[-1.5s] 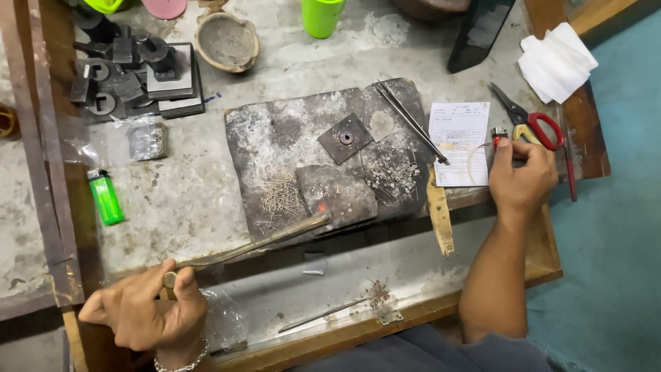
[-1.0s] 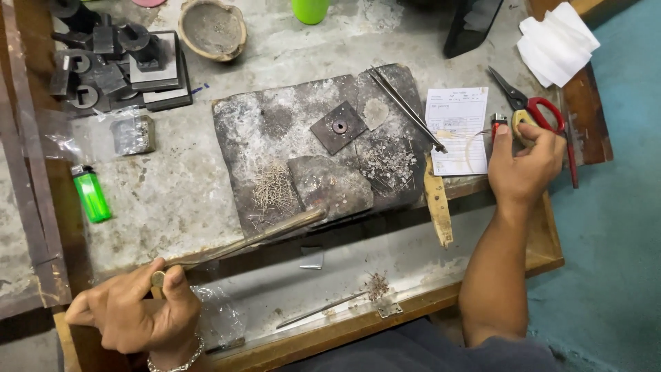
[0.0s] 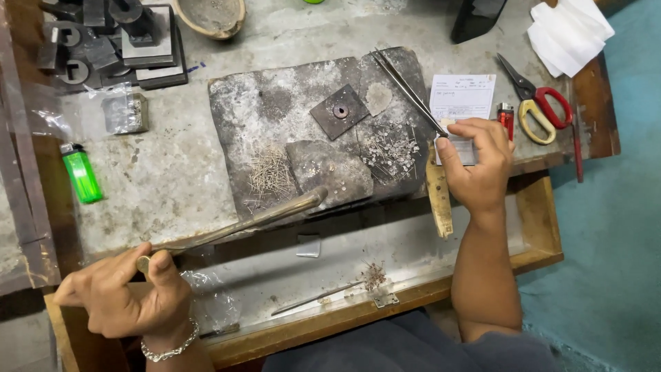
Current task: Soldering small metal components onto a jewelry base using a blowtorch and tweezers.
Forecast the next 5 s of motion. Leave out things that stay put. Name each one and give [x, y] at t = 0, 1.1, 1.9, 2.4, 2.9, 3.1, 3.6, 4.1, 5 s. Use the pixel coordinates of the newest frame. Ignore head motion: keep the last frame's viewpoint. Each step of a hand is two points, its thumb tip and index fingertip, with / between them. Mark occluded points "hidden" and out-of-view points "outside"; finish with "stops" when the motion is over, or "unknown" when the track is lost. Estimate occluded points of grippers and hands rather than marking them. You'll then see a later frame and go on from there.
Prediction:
brass blowtorch: [236, 227] [232, 225] [248, 241] [248, 234] [251, 234] [250, 234] [245, 234] [237, 231] [234, 232]
long steel tweezers: [412, 95] [477, 134] [411, 206] [408, 204] [407, 208] [409, 207] [407, 207] [407, 189] [407, 189]
left hand: [156, 252]/[147, 248] [153, 249]/[148, 243] [168, 251]/[162, 244] [175, 251]/[165, 244] [178, 250]/[169, 243] [176, 251]/[166, 245] [171, 255]/[162, 245] [163, 252]/[156, 245] [162, 254]/[155, 247]
right hand: [443, 138]/[452, 130] [479, 124]/[467, 125] [402, 209]/[421, 204] [401, 208]/[423, 202] [398, 212]/[419, 204] [401, 211]/[423, 204] [399, 211]/[421, 204] [404, 191]/[426, 187] [404, 194]/[425, 190]

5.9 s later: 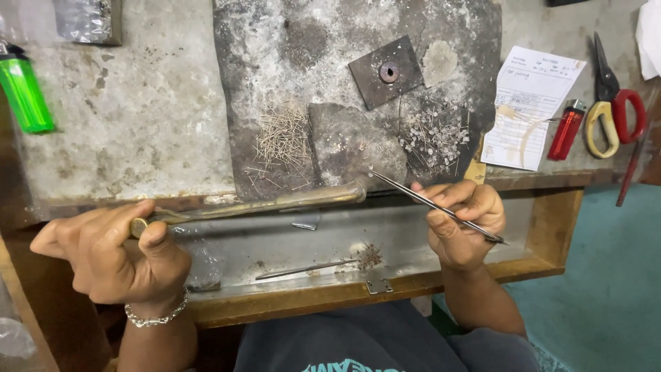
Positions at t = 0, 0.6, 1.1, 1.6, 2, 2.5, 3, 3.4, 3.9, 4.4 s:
long steel tweezers: [438, 207] [436, 214] [437, 215] [435, 219] [433, 216] [434, 220] stops
left hand: [153, 227]/[149, 210] [154, 230]/[146, 212] [148, 230]/[145, 211] [150, 242]/[144, 219] [153, 236]/[151, 216] [143, 240]/[141, 217] [156, 232]/[153, 218] stops
right hand: [433, 216]/[460, 216] [430, 222]/[458, 222] [432, 225]/[459, 226] [431, 228]/[456, 231] [432, 229]/[457, 230] [427, 229]/[451, 231] stops

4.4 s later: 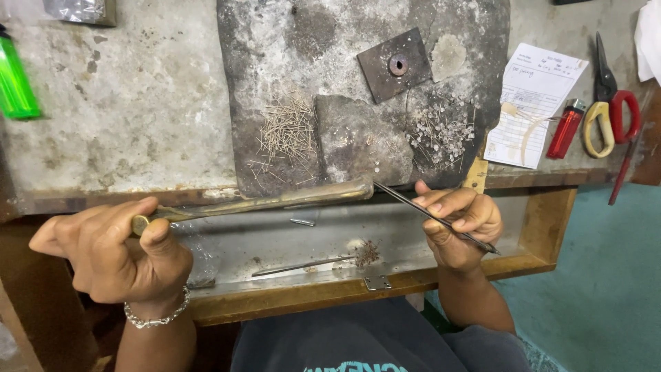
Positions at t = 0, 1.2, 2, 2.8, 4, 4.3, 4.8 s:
brass blowtorch: [254, 205] [253, 204] [228, 202] [229, 205] [267, 202] [259, 203] [267, 202]
left hand: [155, 223]/[149, 210] [155, 221]/[151, 207] [126, 230]/[124, 209] [125, 233]/[124, 208] [177, 219]/[171, 200] [169, 221]/[162, 202] [176, 220]/[168, 200]

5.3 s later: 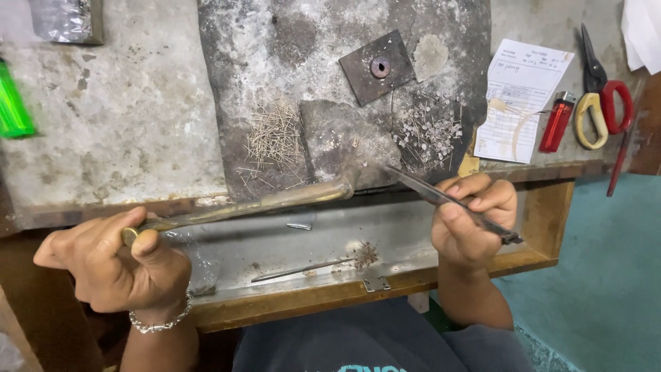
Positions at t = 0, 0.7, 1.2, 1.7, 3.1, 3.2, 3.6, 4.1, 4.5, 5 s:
long steel tweezers: [452, 204] [460, 160] [469, 145] [454, 209] [434, 214] stops
left hand: [145, 236]/[139, 212] [136, 236]/[135, 214] [132, 237]/[131, 216] [141, 239]/[140, 218] [153, 246]/[147, 221] [159, 243]/[153, 220] [145, 240]/[142, 221] [152, 240]/[147, 221] stops
right hand: [449, 210]/[475, 208] [455, 155]/[478, 160] [450, 138]/[481, 141] [447, 218]/[473, 215] [433, 226]/[453, 226] [432, 227]/[453, 225] [431, 231]/[453, 225] stops

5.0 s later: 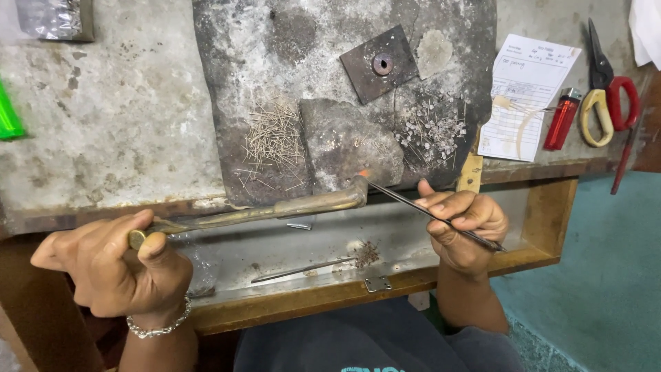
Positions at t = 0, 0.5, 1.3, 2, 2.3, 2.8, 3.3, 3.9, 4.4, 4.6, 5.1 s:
brass blowtorch: [249, 214] [251, 215] [220, 213] [226, 211] [249, 208] [250, 202] [261, 210] [230, 209] [225, 210] [220, 209] [219, 204]
long steel tweezers: [437, 217] [437, 217] [433, 215] [430, 219] [441, 211] [438, 209] [445, 213] [462, 201] [473, 161] [475, 157] [486, 112]
left hand: [152, 237]/[149, 217] [154, 238]/[151, 217] [123, 248]/[119, 221] [132, 243]/[126, 221] [156, 234]/[150, 211] [159, 230]/[153, 208] [169, 231]/[161, 211] [135, 238]/[127, 215] [121, 242]/[119, 217] [113, 242]/[107, 214] [115, 241]/[107, 215]
right hand: [434, 232]/[456, 226] [434, 231]/[455, 226] [435, 232]/[456, 228] [431, 236]/[456, 229] [435, 224]/[461, 221] [433, 219]/[458, 218] [440, 216]/[465, 218] [465, 205]/[483, 205] [471, 157]/[493, 162] [471, 152]/[495, 156] [471, 106]/[502, 106]

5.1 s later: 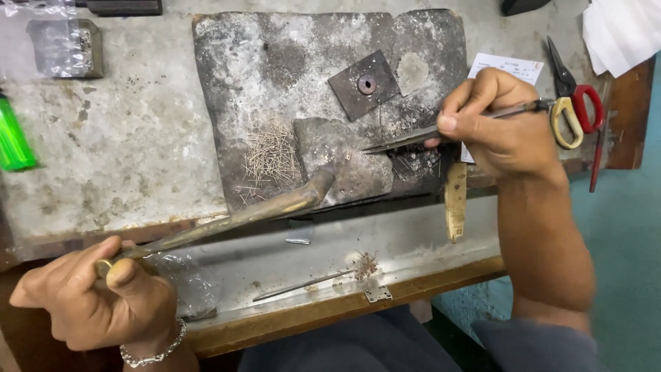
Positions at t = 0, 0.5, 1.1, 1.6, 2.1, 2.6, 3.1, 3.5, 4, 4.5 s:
brass blowtorch: [217, 226] [216, 229] [220, 228] [241, 231] [256, 234] [244, 234] [248, 232] [252, 234] stops
long steel tweezers: [456, 127] [458, 110] [464, 150] [441, 215] [434, 217] [429, 221] [425, 223] stops
left hand: [120, 267]/[110, 243] [119, 266]/[109, 243] [119, 266]/[114, 246] [152, 262]/[145, 239] [170, 265]/[161, 242] [156, 269]/[149, 246] [161, 266]/[154, 243] [162, 263]/[156, 243] [167, 260]/[160, 241] [166, 259]/[159, 241]
right hand: [442, 123]/[470, 122] [433, 105]/[466, 102] [448, 159]/[468, 149] [440, 224]/[455, 219] [435, 227]/[451, 225] [431, 233]/[449, 229] [428, 236]/[444, 231] stops

